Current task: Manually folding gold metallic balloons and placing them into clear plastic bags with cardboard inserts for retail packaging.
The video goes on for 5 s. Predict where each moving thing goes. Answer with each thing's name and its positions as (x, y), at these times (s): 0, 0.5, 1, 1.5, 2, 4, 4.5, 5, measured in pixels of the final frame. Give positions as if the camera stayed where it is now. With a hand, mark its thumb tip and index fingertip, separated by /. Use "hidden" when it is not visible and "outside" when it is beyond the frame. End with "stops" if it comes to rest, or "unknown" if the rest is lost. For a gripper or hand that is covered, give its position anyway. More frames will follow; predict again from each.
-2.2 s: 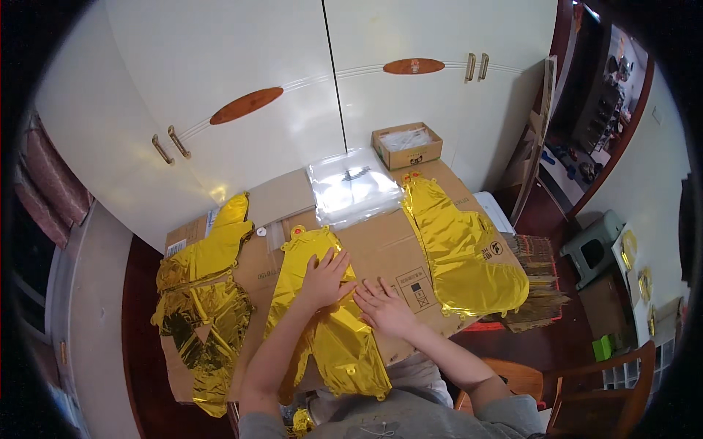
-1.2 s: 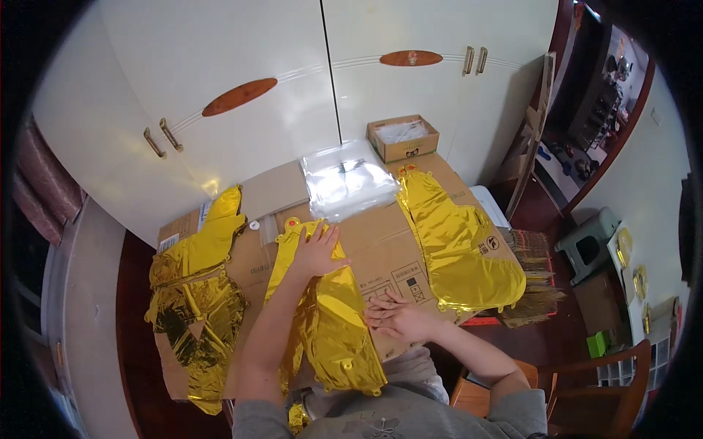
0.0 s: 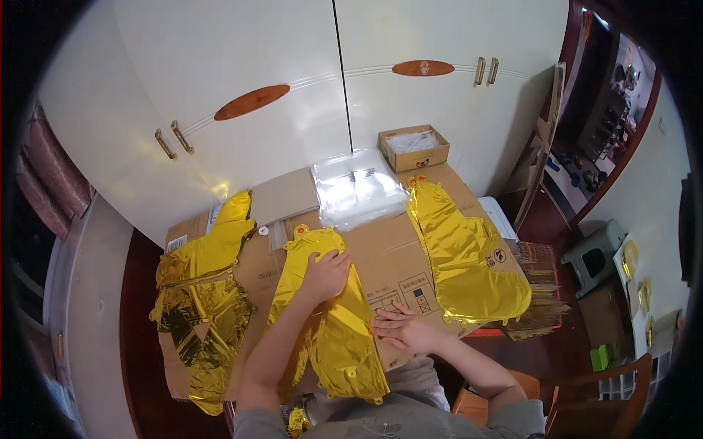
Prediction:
left hand: (347, 273)/(348, 256) (353, 269)/(346, 240) (336, 262)/(325, 236) (312, 331)/(291, 301) (321, 319)/(300, 292) (313, 315)/(300, 291) (312, 300)/(297, 272) (317, 301)/(303, 269)
right hand: (387, 341)/(374, 330) (385, 341)/(374, 330) (381, 312)/(372, 298) (345, 293)/(347, 266) (348, 292)/(349, 262) (353, 318)/(345, 312) (355, 320)/(350, 317) (360, 320)/(355, 315)

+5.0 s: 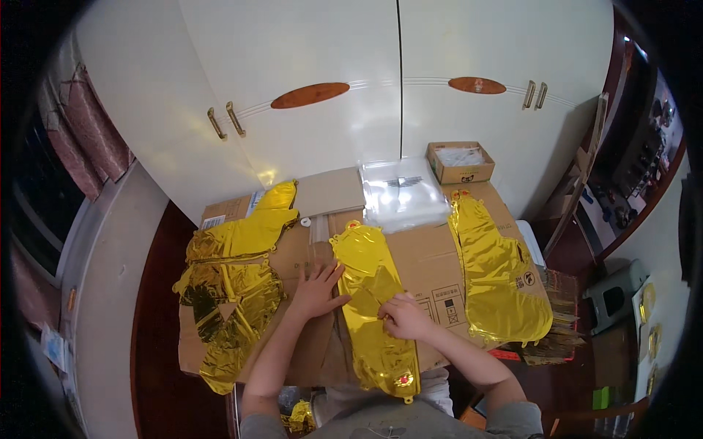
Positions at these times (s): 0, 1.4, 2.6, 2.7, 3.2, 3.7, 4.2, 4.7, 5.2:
gold foil letter balloon: (373, 307) (382, 308) (385, 310) (385, 311) (384, 305) (384, 301) (384, 302) (385, 307) (397, 335)
cardboard insert printed FALL: (330, 191) (330, 191) (330, 191) (330, 191) (330, 191) (332, 188) (330, 182) (332, 171) (383, 267)
left hand: (349, 298)/(339, 265) (355, 310)/(343, 260) (367, 306)/(345, 270) unknown
right hand: (388, 322)/(384, 317) (369, 356)/(353, 343) (387, 254)/(388, 238) (385, 256)/(386, 239) (391, 253)/(392, 236) (390, 253)/(391, 238) (389, 255)/(392, 239) (388, 254)/(391, 238) (408, 263)/(411, 242)

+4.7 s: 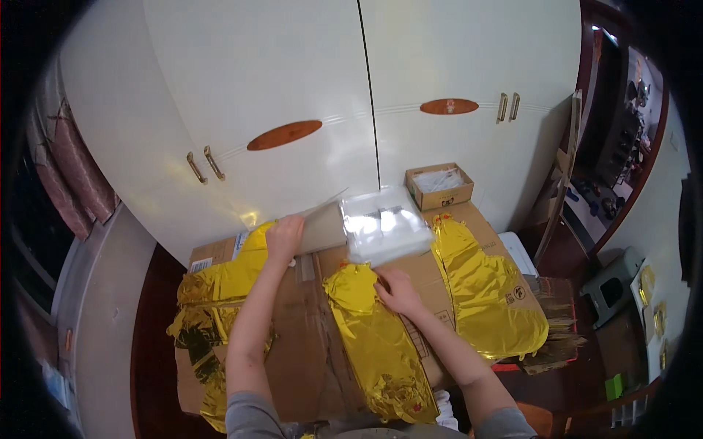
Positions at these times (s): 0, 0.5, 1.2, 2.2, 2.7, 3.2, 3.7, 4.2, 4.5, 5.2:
gold foil letter balloon: (376, 340) (389, 367) (389, 367) (389, 367) (389, 367) (385, 368) (368, 321) (371, 336) stops
cardboard insert printed FALL: (313, 211) (370, 305) (369, 318) (370, 319) (369, 322) (366, 323) (332, 322) (328, 350) stops
left hand: (304, 222)/(300, 224) (371, 339)/(373, 331) (356, 344)/(358, 322) (359, 349)/(365, 331) (359, 350)/(367, 333) (362, 349)/(370, 335) (350, 346)/(350, 338) (343, 361)/(339, 350) (409, 401)/(401, 372) (412, 401)/(405, 365)
right hand: (376, 287)/(378, 270) (396, 294)/(397, 273) (407, 312)/(400, 302) (391, 334)/(391, 310) (391, 342)/(390, 312) (429, 395)/(416, 391) (380, 301)/(386, 297) (387, 325)/(388, 313) (385, 328)/(387, 313) (393, 332)/(387, 297)

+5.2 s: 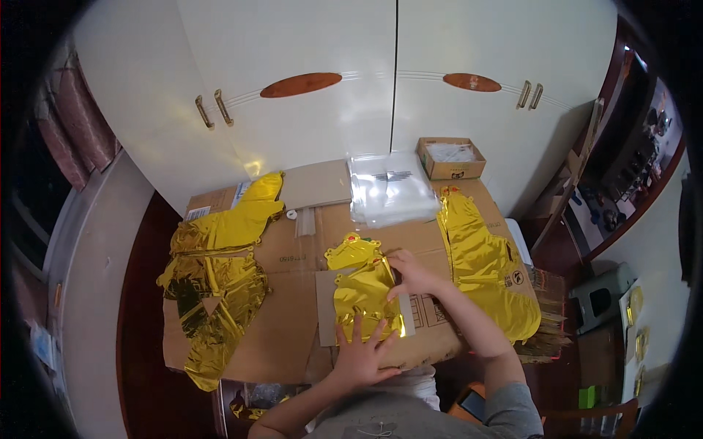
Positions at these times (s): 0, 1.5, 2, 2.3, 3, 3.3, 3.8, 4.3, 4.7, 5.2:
cardboard insert printed FALL: (325, 307) (325, 307) (325, 307) (325, 307) (325, 307) (325, 307) (332, 320) (453, 273) stops
left hand: (399, 372)/(396, 333) (397, 381)/(388, 338) (397, 381)/(386, 337) (399, 381)/(383, 337) (371, 372)/(339, 330) (392, 385)/(386, 342) stops
right hand: (387, 298)/(385, 261) (389, 341)/(382, 319) (391, 304)/(387, 273) (396, 354)/(393, 305) (397, 326)/(389, 298) (396, 322)/(388, 298) (401, 291)/(402, 284) (487, 250)/(487, 244) (408, 321)/(399, 310) (404, 312)/(400, 299)

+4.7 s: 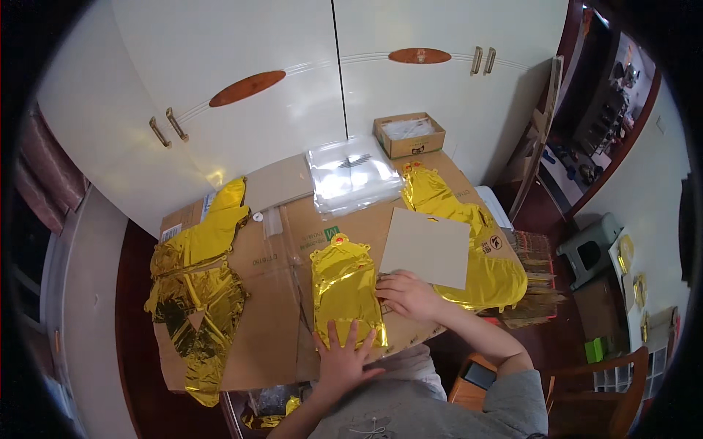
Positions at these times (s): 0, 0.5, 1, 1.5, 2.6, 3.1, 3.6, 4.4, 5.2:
right hand: (390, 303)/(379, 294) (384, 295)/(378, 283) (390, 324)/(375, 316) (384, 310)/(372, 296) (379, 299)/(375, 284) (377, 280)/(374, 260) (381, 310)/(378, 280) (368, 304)/(363, 276) (328, 302)/(317, 282)

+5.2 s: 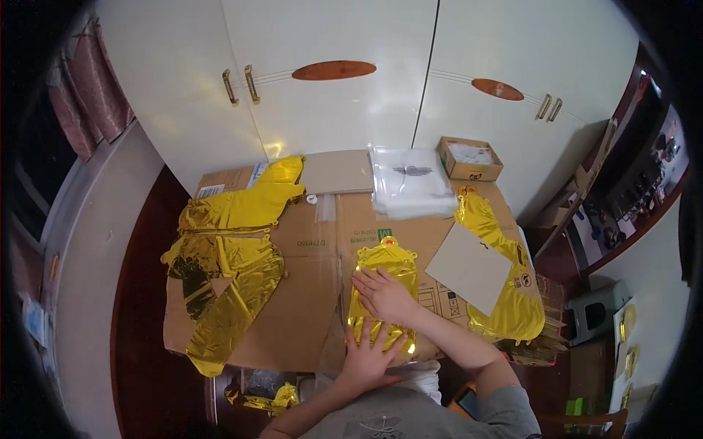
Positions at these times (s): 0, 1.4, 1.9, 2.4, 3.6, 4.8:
gold foil letter balloon: (384, 299) (381, 292) (385, 282) (385, 282) (381, 270) (386, 265)
cardboard insert printed FALL: (469, 268) (474, 256) (379, 355) (376, 338) (377, 326) (379, 325)
left hand: (400, 379)/(404, 337) (399, 376)/(390, 332) (339, 352)/(321, 316) (371, 359)/(374, 338) (380, 369)/(387, 325) (381, 367)/(387, 324)
right hand: (361, 300)/(355, 278) (487, 244)/(489, 233) (384, 396)/(373, 378) (376, 385)/(368, 370) (389, 274)/(393, 256) (396, 278)/(393, 256)

